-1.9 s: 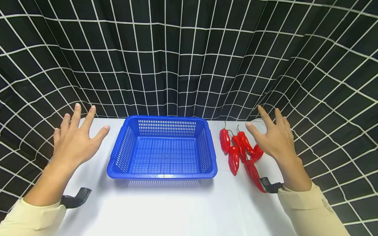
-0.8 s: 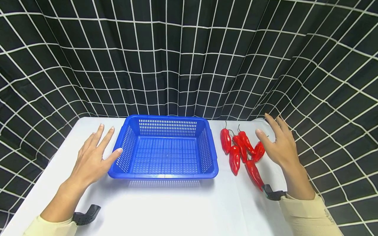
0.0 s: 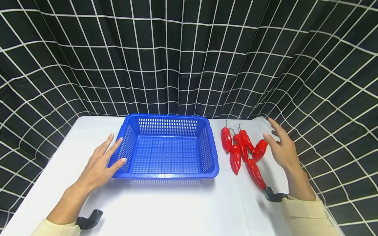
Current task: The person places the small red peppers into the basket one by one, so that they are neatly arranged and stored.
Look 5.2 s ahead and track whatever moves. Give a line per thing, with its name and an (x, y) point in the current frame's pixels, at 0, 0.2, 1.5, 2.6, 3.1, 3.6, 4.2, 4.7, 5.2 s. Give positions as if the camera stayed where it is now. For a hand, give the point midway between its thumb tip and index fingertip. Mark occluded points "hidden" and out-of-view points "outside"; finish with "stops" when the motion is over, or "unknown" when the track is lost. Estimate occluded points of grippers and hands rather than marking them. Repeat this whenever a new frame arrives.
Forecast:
small red pepper: (260, 149) (260, 149) (260, 149) (260, 149) (260, 149) (261, 149) (263, 150) (267, 148) (269, 144)
left hand: (127, 149) (128, 151) (129, 160) (129, 160) unknown
right hand: (271, 126) (272, 127) (286, 129) (274, 140) (268, 141) (266, 143) (268, 144) (272, 141) (274, 134)

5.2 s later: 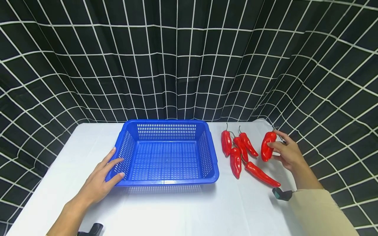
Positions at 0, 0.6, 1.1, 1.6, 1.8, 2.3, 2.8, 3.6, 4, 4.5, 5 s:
small red pepper: (268, 146) (255, 142) (244, 145) (230, 148) (222, 149) (199, 152) (186, 153) (166, 152) (159, 154) (148, 157) (141, 160)
right hand: (274, 135) (262, 130) (250, 130) (236, 133) (228, 133) (204, 137) (191, 138) (171, 138) (164, 142) (150, 146) (142, 151)

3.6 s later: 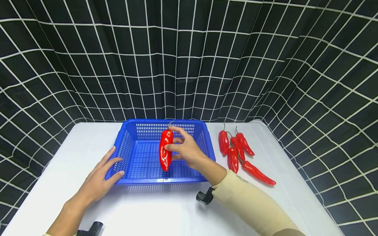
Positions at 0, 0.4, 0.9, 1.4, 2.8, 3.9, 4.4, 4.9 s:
small red pepper: (165, 150) (158, 152) (147, 155) (140, 159) (139, 163) stops
right hand: (171, 137) (163, 141) (150, 145) (141, 150) (141, 152) (155, 145) (172, 144) (190, 144)

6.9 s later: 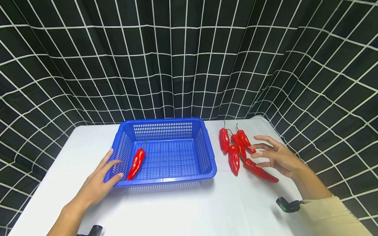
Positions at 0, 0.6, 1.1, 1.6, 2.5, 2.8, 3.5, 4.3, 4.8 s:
long red pepper: (259, 172) (259, 172) (259, 172) (258, 175) (258, 174) (258, 172) (258, 173) (251, 174) (239, 171)
right hand: (259, 145) (267, 148) (264, 155) (256, 165) (257, 165) (257, 160) (262, 158) (258, 156) (248, 151)

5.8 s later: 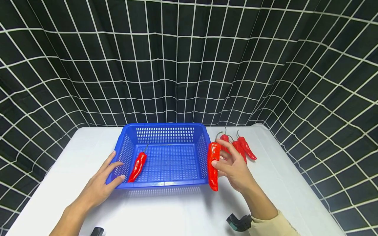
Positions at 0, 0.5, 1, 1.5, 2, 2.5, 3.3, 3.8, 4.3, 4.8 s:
long red pepper: (213, 166) (192, 162) (178, 161) (167, 162) (160, 161) (155, 164) (150, 166) stops
right hand: (218, 150) (197, 146) (183, 147) (170, 149) (162, 150) (157, 155) (153, 157) (153, 156) stops

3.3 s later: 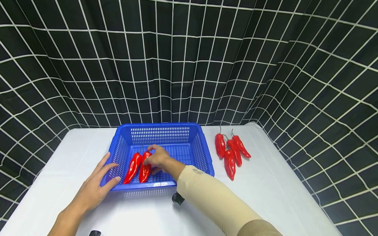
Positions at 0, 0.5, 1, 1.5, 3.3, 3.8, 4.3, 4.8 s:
right hand: (149, 158) (149, 156) (150, 153) (149, 153) (193, 133) (210, 124) (223, 124) (238, 121)

